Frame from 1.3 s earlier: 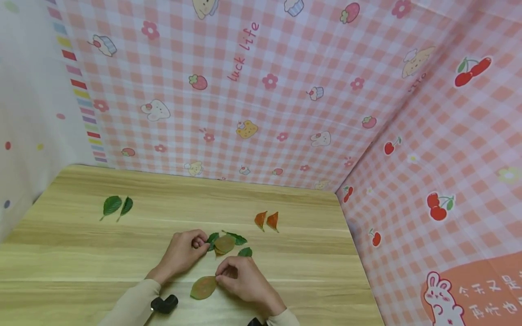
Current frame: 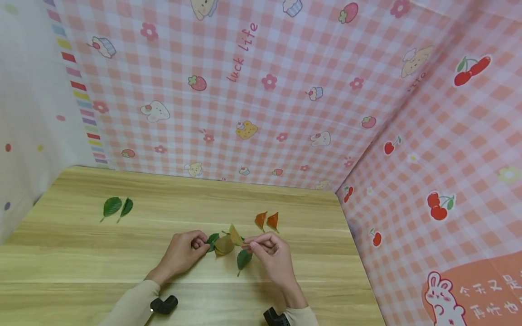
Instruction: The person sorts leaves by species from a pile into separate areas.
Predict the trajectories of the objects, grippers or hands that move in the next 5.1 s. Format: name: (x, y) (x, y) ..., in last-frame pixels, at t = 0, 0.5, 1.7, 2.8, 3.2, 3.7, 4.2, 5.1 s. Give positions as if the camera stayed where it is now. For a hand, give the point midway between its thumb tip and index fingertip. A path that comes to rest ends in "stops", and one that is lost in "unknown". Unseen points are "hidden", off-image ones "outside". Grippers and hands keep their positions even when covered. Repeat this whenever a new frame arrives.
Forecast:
orange leaf with pale underside: (236, 236) (251, 234) (274, 225) (287, 224) stops
broad green leaf: (213, 240) (213, 240) (213, 239) (213, 240) (213, 239) (213, 240) (212, 240) (203, 234)
left hand: (210, 241) (210, 241) (210, 241) (209, 241) (210, 241) (210, 241) (210, 241) (200, 233)
right hand: (250, 240) (255, 236) (271, 230) (288, 224) (287, 222) stops

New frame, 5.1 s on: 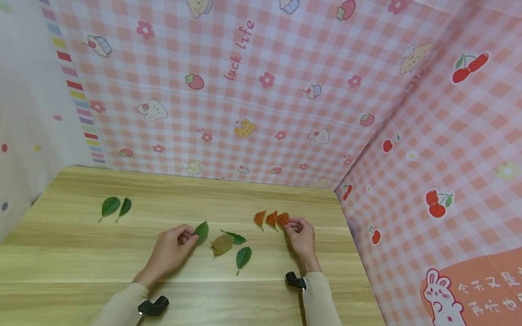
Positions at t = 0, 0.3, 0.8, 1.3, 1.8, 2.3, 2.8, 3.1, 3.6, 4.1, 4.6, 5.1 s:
broad green leaf: (201, 233) (189, 223) (175, 216) (162, 209) (148, 207) (141, 208) stops
left hand: (199, 232) (189, 228) (177, 220) (162, 216) (147, 214) (140, 215) (139, 216) (139, 217) (140, 216) (139, 216) (148, 220) (182, 223)
right hand: (284, 220) (284, 220) (284, 220) (284, 220) (283, 220) (283, 220) (283, 220) (283, 220) (283, 219) (284, 218) (287, 219) (273, 224)

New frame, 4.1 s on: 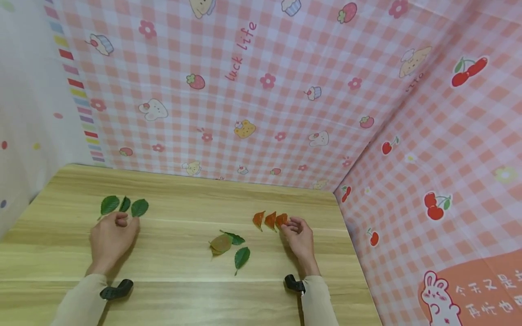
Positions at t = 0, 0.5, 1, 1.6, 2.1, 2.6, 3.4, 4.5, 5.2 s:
orange leaf with pale underside: (221, 243) (221, 243) (221, 243) (221, 243) (221, 243) (220, 242) (220, 243) (241, 240) (251, 227)
left hand: (138, 215) (148, 219) (181, 222) (205, 220) (220, 224) (224, 228) stops
right hand: (283, 219) (286, 220) (272, 225) (245, 234) (235, 236) (231, 235) (229, 235) (249, 233) (258, 229)

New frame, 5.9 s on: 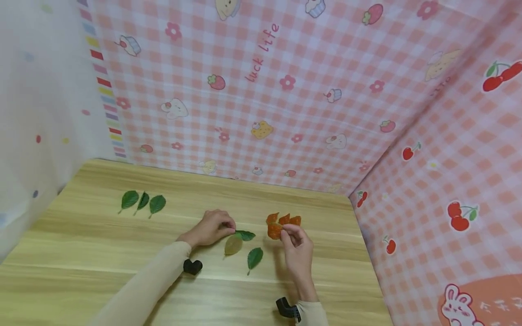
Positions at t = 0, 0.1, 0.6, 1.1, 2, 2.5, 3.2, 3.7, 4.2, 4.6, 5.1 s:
orange leaf with pale underside: (275, 230) (276, 230) (281, 232) (290, 226) (306, 226) (314, 226) (307, 229) stops
right hand: (280, 226) (282, 226) (287, 226) (291, 223) (306, 221) (313, 221) (306, 223) stops

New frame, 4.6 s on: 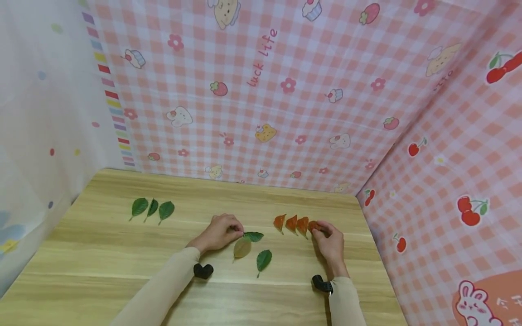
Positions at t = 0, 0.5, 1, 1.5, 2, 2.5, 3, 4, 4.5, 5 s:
narrow curled green leaf: (254, 236) (249, 230) (232, 215) (212, 209) (196, 211) (185, 215) (184, 210) stops
left hand: (244, 230) (239, 227) (223, 217) (203, 212) (190, 216) (181, 220) (180, 217) stops

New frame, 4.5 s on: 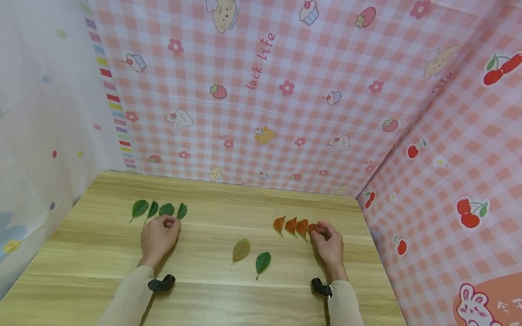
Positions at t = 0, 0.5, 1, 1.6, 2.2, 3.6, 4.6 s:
oval dark green leaf: (263, 262) (263, 262) (263, 262) (263, 262) (263, 262) (264, 264) (257, 272)
left hand: (180, 219) (179, 217) (193, 219) (229, 247) (255, 270) (256, 268) (246, 269)
right hand: (312, 223) (312, 222) (314, 221) (292, 227) (269, 231) (245, 236) (244, 238)

